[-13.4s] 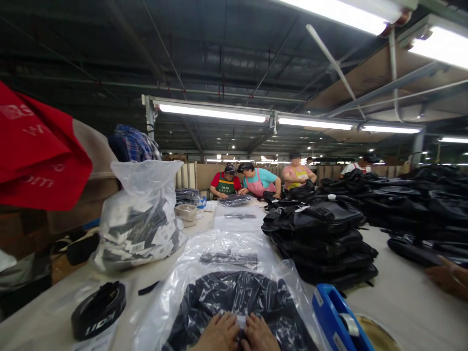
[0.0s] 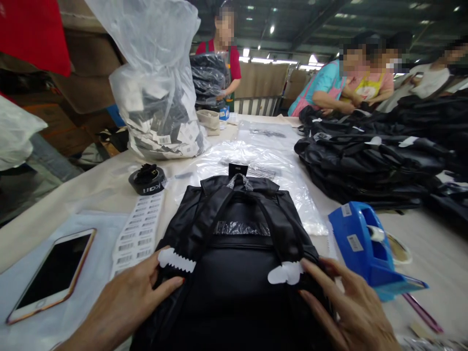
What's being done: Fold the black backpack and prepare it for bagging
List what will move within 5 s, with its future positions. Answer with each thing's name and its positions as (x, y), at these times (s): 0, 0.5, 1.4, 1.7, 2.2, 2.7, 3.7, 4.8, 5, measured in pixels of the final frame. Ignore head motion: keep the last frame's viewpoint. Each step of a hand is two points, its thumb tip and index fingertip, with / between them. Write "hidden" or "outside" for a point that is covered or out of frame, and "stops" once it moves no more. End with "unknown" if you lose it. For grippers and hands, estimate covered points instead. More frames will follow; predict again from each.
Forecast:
black backpack: (238, 263) (236, 259) (255, 248) (244, 245) (245, 237) (243, 217) (237, 197) (231, 185) (231, 185)
black and white hang tags: (238, 171) (238, 171) (248, 170) (248, 170) (251, 171) (246, 171) (239, 171) (238, 167) (232, 165)
left hand: (179, 274)/(172, 259) (182, 259)/(172, 247) (223, 258)/(228, 223) (231, 261)/(229, 234) (251, 171)/(246, 174) (244, 186)/(242, 185) (243, 186)/(243, 184) (240, 170)/(240, 168) (231, 167)/(233, 164)
right hand: (308, 293)/(307, 258) (298, 270)/(305, 255) (284, 222)/(288, 197) (255, 239)/(261, 220) (257, 239)/(262, 222) (262, 221)/(260, 217) (244, 171)/(247, 173) (244, 170)/(247, 173) (255, 166)/(256, 169)

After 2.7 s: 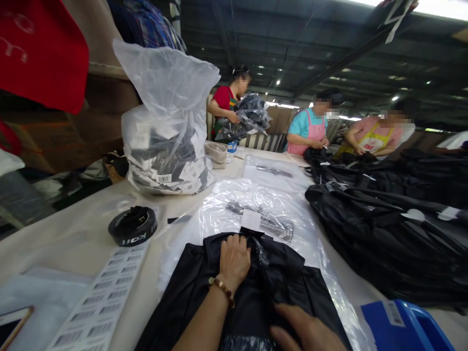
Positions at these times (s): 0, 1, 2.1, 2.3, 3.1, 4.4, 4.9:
black backpack: (245, 312) (238, 266) (233, 266) (233, 266) (233, 266) (249, 291) (264, 284)
black and white hang tags: (252, 225) (242, 220) (244, 227) (236, 223) (244, 223) (244, 286) (247, 279)
left hand: (247, 247)/(245, 243) (246, 246)/(247, 241) (246, 233)/(246, 226) (235, 227)/(237, 220) (241, 229)/(242, 219) (256, 246)/(250, 232) (261, 242)/(253, 240)
right hand: (272, 324)/(267, 305) (249, 220)/(251, 224) (250, 235)/(254, 236) (263, 224)/(263, 225) (251, 213)/(248, 214) (254, 302)/(246, 302) (246, 312)/(249, 308)

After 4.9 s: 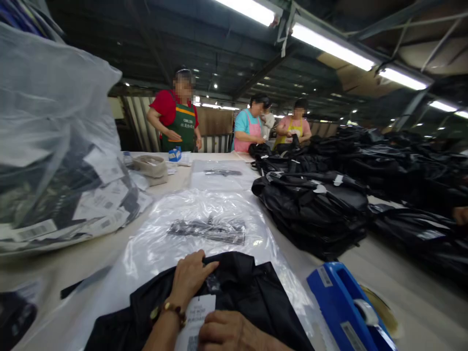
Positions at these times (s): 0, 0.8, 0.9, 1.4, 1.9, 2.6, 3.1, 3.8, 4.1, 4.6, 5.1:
black backpack: (216, 317) (203, 308) (199, 313) (156, 306) (178, 297) (176, 299) (184, 299) (195, 298) (199, 293) (214, 279) (214, 279)
black and white hang tags: (196, 322) (197, 308) stops
clear plastic packing bag: (208, 230) (208, 230) (208, 230) (208, 230) (208, 227) (208, 228) (201, 227) (193, 230) (194, 228) (197, 219) (196, 229)
left hand: (211, 261)/(203, 262) (213, 259)/(202, 265) (214, 260)/(203, 269) (220, 272)/(212, 280) (216, 266)/(207, 277) (215, 266)/(207, 277) (215, 263)/(204, 273) (207, 260)/(206, 247) (196, 254)/(188, 233) unknown

